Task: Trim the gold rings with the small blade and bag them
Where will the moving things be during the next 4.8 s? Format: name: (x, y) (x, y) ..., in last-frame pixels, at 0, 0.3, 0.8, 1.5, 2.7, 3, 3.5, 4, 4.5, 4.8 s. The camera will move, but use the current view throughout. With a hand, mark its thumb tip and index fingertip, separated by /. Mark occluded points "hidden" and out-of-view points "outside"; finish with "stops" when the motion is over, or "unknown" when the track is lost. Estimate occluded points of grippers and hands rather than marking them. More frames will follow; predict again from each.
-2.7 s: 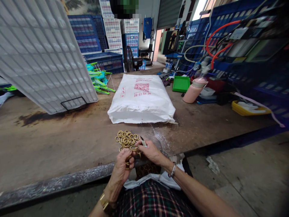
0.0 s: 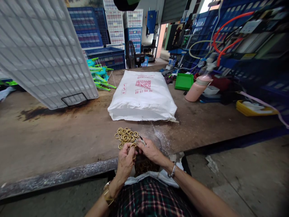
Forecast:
small trimming blade: (143, 141) (143, 141) (143, 146) (140, 144) (144, 140) (142, 143) (142, 147) (141, 145) (139, 145) (142, 143)
handful of gold rings: (134, 157) (135, 157) (134, 158) (132, 157) (130, 158) stops
left hand: (135, 145)/(136, 147) (137, 146)/(137, 145) (136, 146)/(135, 148) (137, 148)/(133, 149) (135, 148)/(133, 148) (133, 148)/(131, 148) (132, 147)/(131, 146) (130, 144)/(131, 148) (133, 148)/(132, 152) (131, 147)/(130, 151)
right hand: (136, 141)/(139, 149) (137, 142)/(140, 150) (140, 146)/(138, 149) (144, 148)/(140, 146) (138, 144)/(137, 146) (137, 144)/(134, 142) (135, 148)/(134, 150) (134, 148)/(136, 152) (133, 145)/(135, 150) (137, 143)/(137, 147)

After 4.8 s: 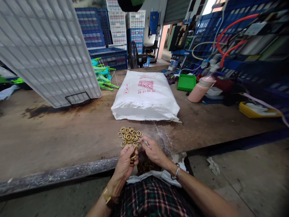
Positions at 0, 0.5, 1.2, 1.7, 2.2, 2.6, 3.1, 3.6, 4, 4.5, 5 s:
small trimming blade: (146, 142) (141, 148) (146, 140) (145, 144) (145, 141) (144, 141) (146, 141) (140, 148) (139, 150) (144, 146) (163, 175)
handful of gold rings: (133, 157) (134, 157) (133, 159) (131, 156) (133, 153) (134, 154) (133, 158) (132, 157) (131, 156) (133, 161) (140, 179)
left hand: (136, 146)/(134, 150) (135, 145)/(134, 150) (135, 145)/(135, 148) (132, 144)/(134, 145) (136, 146)/(135, 147) (137, 146)/(137, 148) (134, 147)/(133, 147) (135, 148)/(133, 148) (134, 148)/(132, 149) (137, 155)/(136, 156) (145, 169)/(145, 169)
right hand: (141, 142)/(140, 145) (144, 151)/(139, 148) (141, 141)/(142, 146) (139, 143)/(139, 148) (138, 142)/(140, 152) (137, 141)/(140, 149) (140, 143)/(139, 148) (142, 153)/(136, 149) (143, 153)/(137, 149) (148, 150)/(145, 148) (159, 175)/(158, 181)

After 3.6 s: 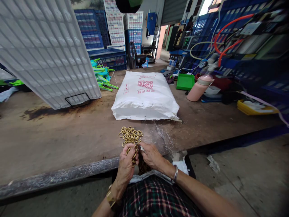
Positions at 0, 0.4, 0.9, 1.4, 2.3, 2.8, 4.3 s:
small trimming blade: (141, 148) (140, 150) (145, 145) (164, 174) (160, 170) (138, 146) (149, 142)
handful of gold rings: (133, 156) (133, 156) (135, 160) (141, 178) hidden hidden hidden
left hand: (136, 147)/(134, 148) (135, 147)/(133, 148) (139, 154)/(137, 155) (147, 168)/(146, 168) (152, 175)/(152, 176) (148, 177)/(153, 180) (144, 148)/(143, 153)
right hand: (143, 152)/(137, 149) (144, 152)/(138, 149) (150, 149)/(146, 147) (160, 174)/(160, 180) (156, 168)/(155, 173) (139, 148)/(136, 144) (145, 145)/(145, 149)

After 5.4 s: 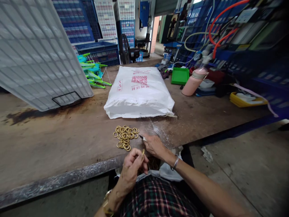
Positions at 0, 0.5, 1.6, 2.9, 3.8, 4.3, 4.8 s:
small trimming blade: (143, 138) (136, 127) (142, 130) (142, 136) (140, 138) (137, 131) (141, 132)
gold ring: (143, 153) (135, 156) hidden hidden hidden hidden hidden
gold ring: hidden hidden (135, 137) (135, 142) (137, 146) (128, 154) hidden
left hand: (142, 154)/(144, 159) (135, 150)/(135, 151) (138, 142)/(135, 139) (134, 142)/(134, 146) (136, 145)/(136, 151) (131, 143)/(132, 142) (135, 141)/(135, 138)
right hand: (145, 141)/(142, 139) (136, 129)/(135, 129) (139, 135)/(136, 135) (137, 139)/(136, 143) (144, 141)/(140, 141) (138, 133)/(138, 131) (138, 139)/(137, 138)

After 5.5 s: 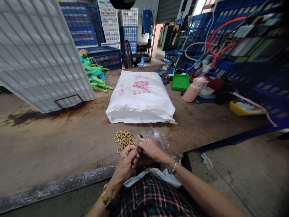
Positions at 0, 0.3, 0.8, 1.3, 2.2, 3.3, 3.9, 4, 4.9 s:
small trimming blade: (142, 139) (140, 148) (139, 148) (137, 141) (143, 138) (142, 139) (141, 140) (143, 141) (139, 147)
gold ring: (137, 148) (136, 148) (135, 148) (124, 158) hidden hidden hidden hidden hidden
left hand: (137, 148)/(137, 151) (136, 147)/(135, 150) (136, 147)/(134, 153) (126, 145)/(127, 149) (137, 148)/(138, 143) (136, 146)/(135, 151) (135, 147)/(134, 151) (134, 147)/(134, 151) (134, 148)/(133, 154)
right hand: (138, 142)/(140, 149) (141, 150)/(139, 152) (141, 151)/(137, 151) (138, 143)/(138, 142) (139, 146)/(139, 145) (135, 142)/(138, 148) (136, 141)/(138, 147) (138, 142)/(139, 148) (140, 150)/(137, 153)

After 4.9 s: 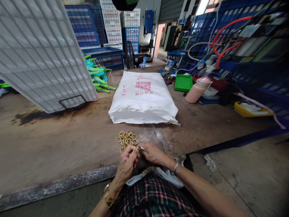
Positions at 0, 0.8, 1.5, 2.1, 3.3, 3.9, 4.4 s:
small trimming blade: (142, 148) (142, 143) (136, 137) (141, 140) (143, 148) (146, 151) (151, 150)
gold ring: (138, 148) (139, 152) (125, 160) hidden hidden hidden hidden
gold ring: hidden hidden hidden (136, 148) (138, 154) (140, 156) (143, 158)
left hand: (137, 149)/(136, 155) (138, 153)/(138, 159) (126, 149)/(127, 150) (136, 147)/(136, 144) (140, 152)/(140, 160) (142, 156)/(142, 162) (144, 159)/(143, 165)
right hand: (142, 150)/(139, 154) (144, 146)/(141, 147) (136, 139)/(136, 140) (136, 147)/(137, 147) (138, 150)/(139, 155) (141, 152)/(142, 157) (146, 152)/(142, 154)

